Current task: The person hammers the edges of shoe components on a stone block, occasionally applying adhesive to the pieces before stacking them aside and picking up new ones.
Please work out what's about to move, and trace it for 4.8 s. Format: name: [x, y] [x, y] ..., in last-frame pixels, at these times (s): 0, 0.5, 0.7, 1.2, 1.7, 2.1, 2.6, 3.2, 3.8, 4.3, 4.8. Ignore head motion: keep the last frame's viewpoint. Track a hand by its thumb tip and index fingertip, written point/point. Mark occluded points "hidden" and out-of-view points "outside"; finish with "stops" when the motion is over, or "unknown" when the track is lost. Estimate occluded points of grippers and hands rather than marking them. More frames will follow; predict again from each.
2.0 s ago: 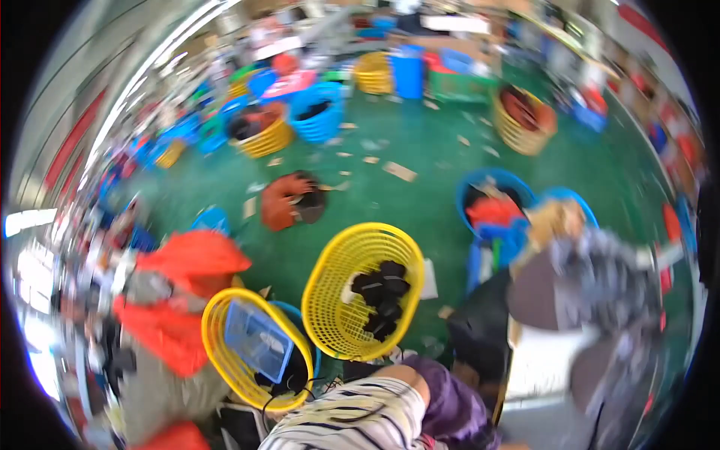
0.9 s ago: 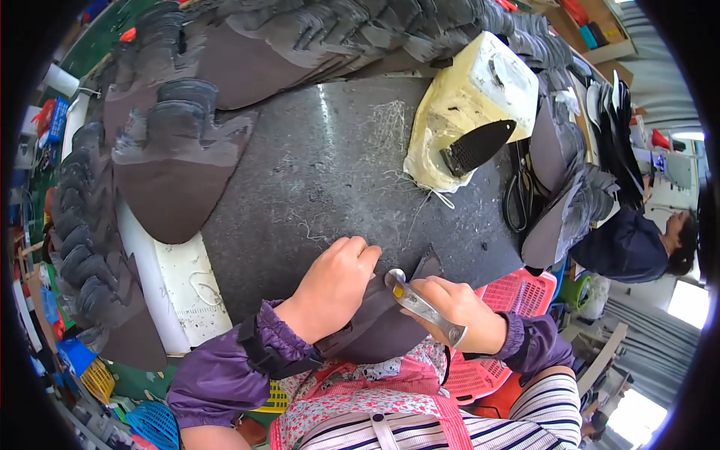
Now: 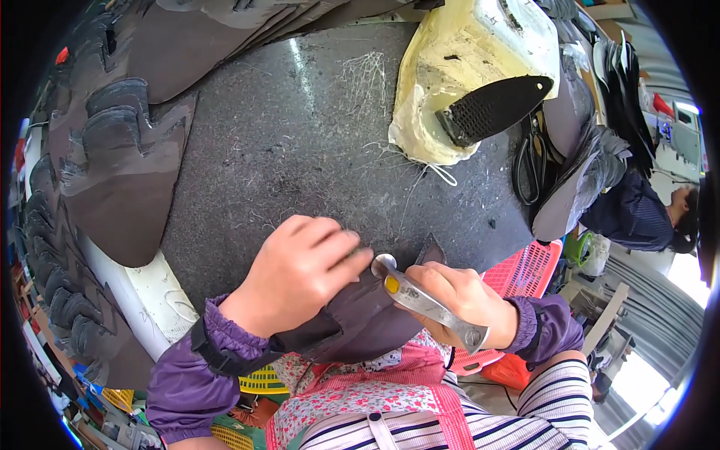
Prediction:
hammer with wooden handle: [425, 301] [428, 298] [424, 298] [415, 303] [407, 308] [399, 315] [390, 322] [387, 322] [386, 322] [388, 317] [588, 211]
dark brown shoe upper piece: [366, 317] [376, 320] [369, 320] [364, 323] [354, 328] [353, 334] [349, 338] [347, 343] [348, 343] [354, 341] [381, 321]
left hand: [345, 279]/[358, 257] [350, 294]/[357, 273] [339, 288]/[343, 264] [334, 298]/[339, 275] [336, 308]/[338, 287] [340, 308]/[338, 288] [336, 315]/[336, 302] [331, 316]/[326, 305] [336, 318]/[331, 306] [349, 333]/[341, 315] [344, 311]/[330, 295]
right hand: [421, 318]/[405, 276] [420, 312]/[405, 268] [420, 314]/[400, 271] [417, 312]/[392, 273] [407, 310]/[383, 279] [411, 316]/[373, 286] [396, 320]/[367, 292] [401, 318]/[358, 298] [398, 319]/[355, 302] [390, 323]/[361, 295] [517, 198]/[544, 183]

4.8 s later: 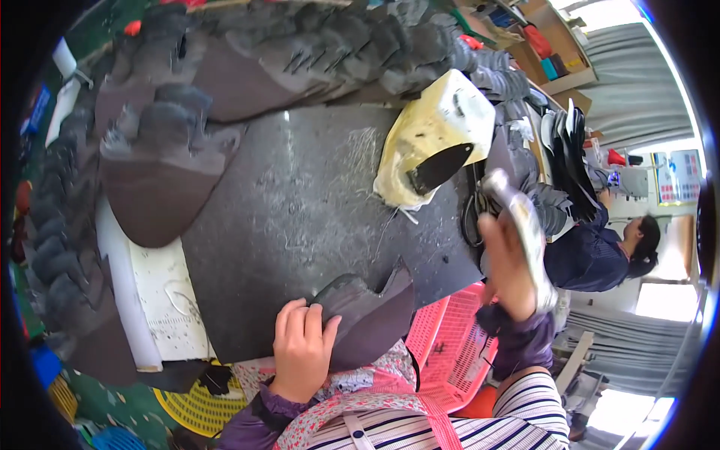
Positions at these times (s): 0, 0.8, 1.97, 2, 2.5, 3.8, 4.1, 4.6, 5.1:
hammer with wooden handle: [521, 231] [507, 135] [470, 157] [474, 163] [551, 252] [425, 277] [428, 293] [452, 216] [452, 236]
dark brown shoe upper piece: [366, 318] [403, 339] [455, 364] [459, 356] [399, 259] stops
yellowish glue container with black brush: [436, 139] [436, 139] [450, 100] [453, 99] stops
left hand: [329, 323]/[319, 306] [340, 311]/[327, 282] [389, 284]/[398, 265] [394, 276]/[404, 257] [399, 165]/[404, 148] [302, 267]/[297, 212] [322, 309]/[312, 253] [350, 346]/[347, 318] [268, 308]/[228, 272]
right hand: [467, 227]/[487, 217] [461, 136]/[469, 108] [492, 114]/[472, 115] [491, 112]/[474, 114] [564, 186]/[551, 194] [415, 279]/[411, 243] [416, 280]/[413, 251] [444, 226]/[451, 206] [305, 284]/[312, 219]

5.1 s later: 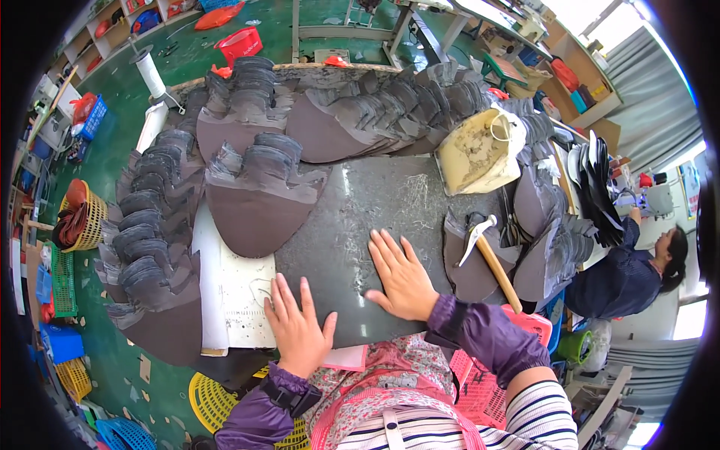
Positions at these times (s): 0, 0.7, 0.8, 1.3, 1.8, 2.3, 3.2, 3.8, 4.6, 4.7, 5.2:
left hand: [330, 314]/[302, 281] [383, 254]/[396, 241] [434, 298]/[443, 277] [444, 291]/[451, 288] [398, 245]/[413, 247] [394, 270]/[422, 282] unknown
right hand: [364, 295]/[372, 244] [358, 213]/[366, 181] [372, 252]/[367, 210] [353, 254]/[366, 209] [337, 209]/[354, 167] unknown

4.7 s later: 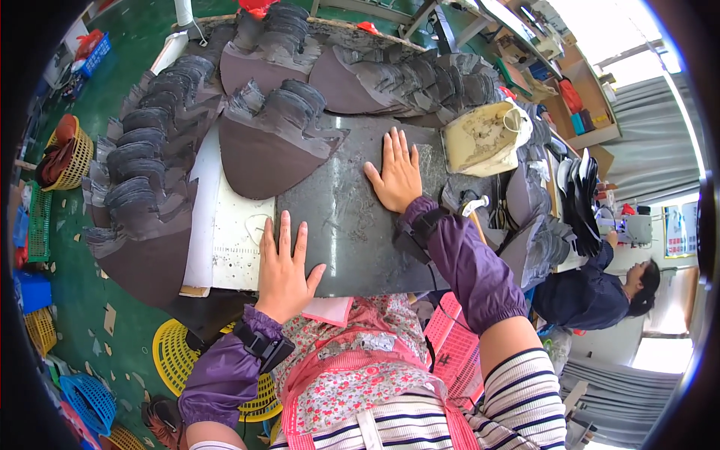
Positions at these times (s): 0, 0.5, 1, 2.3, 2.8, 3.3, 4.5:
loop of white string: [257, 228] [257, 228] [257, 228] [257, 228] [257, 228] [257, 228] [305, 211]
right hand: [365, 163]/[390, 133] [367, 237]/[389, 196] [367, 232]/[390, 193] [362, 129]/[399, 116] [325, 234]/[350, 187] [329, 154]/[357, 117] [381, 298]/[382, 268]

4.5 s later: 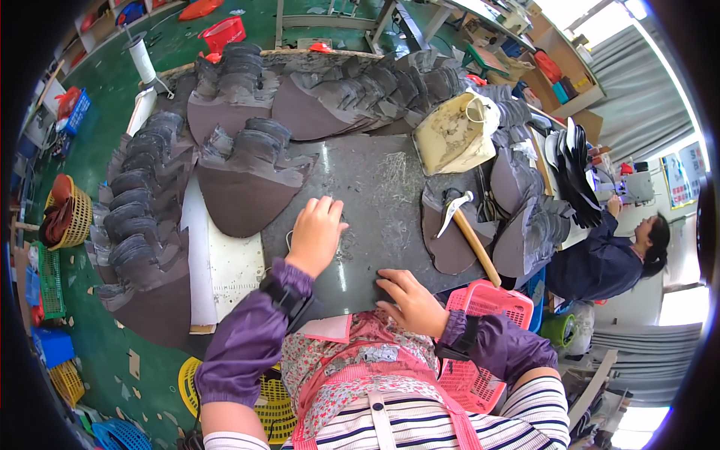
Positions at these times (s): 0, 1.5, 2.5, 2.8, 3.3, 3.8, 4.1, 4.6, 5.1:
stack of dark brown shoe uppers: [251, 180] [251, 180] [251, 180] [251, 180] [251, 180] [251, 180] [251, 180] [264, 192] [273, 215]
left hand: [341, 222]/[336, 207] [304, 261]/[301, 259] [446, 327]/[449, 324] [458, 321]/[459, 319] [422, 326]/[423, 319] [267, 174]/[270, 156] [242, 145]/[238, 126] [238, 169]/[226, 166] [251, 173]/[258, 171]
right hand: [381, 310]/[378, 281] [358, 192]/[357, 189] [361, 188]/[361, 182] [362, 193]/[363, 188] [356, 190]/[358, 184] [392, 253]/[388, 244] [450, 333]/[451, 328] [472, 270]/[476, 258] [462, 247]/[470, 233]

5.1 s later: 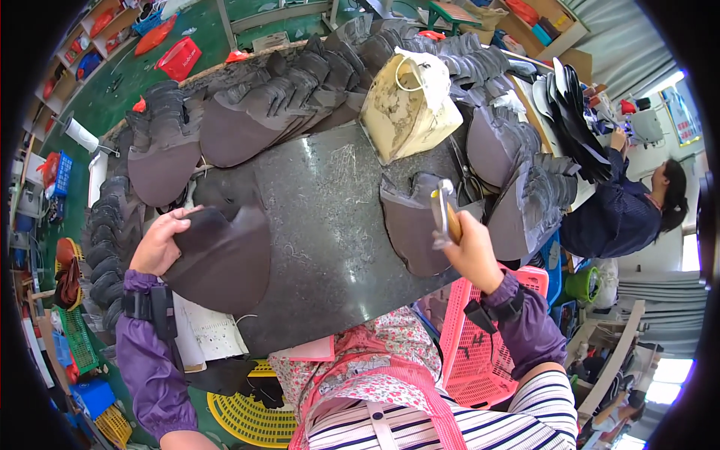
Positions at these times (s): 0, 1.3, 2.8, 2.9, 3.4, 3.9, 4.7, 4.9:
hammer with wooden handle: [446, 216] [434, 234] [426, 237] [430, 235] [402, 258] [317, 233] [326, 252] [357, 266]
stack of dark brown shoe uppers: [223, 253] [244, 238] [244, 238] [244, 238] [251, 239] [247, 243] [237, 238] [219, 231]
dark brown shoe upper piece: hidden hidden hidden hidden [257, 244] [264, 247] [308, 310] [345, 319]
left hand: [188, 219]/[197, 213] [400, 266]/[404, 256] [406, 254]/[405, 246] [405, 256]/[405, 247] [219, 217]/[199, 204] [241, 239]/[224, 246] [233, 215]/[219, 192] [288, 253]/[268, 230]
right hand: [444, 237]/[451, 220] [422, 260]/[427, 248] [412, 259]/[424, 246] [411, 258]/[425, 247] [401, 272]/[414, 264] [302, 252]/[310, 231] [331, 275]/[326, 257] [371, 288]/[371, 276]

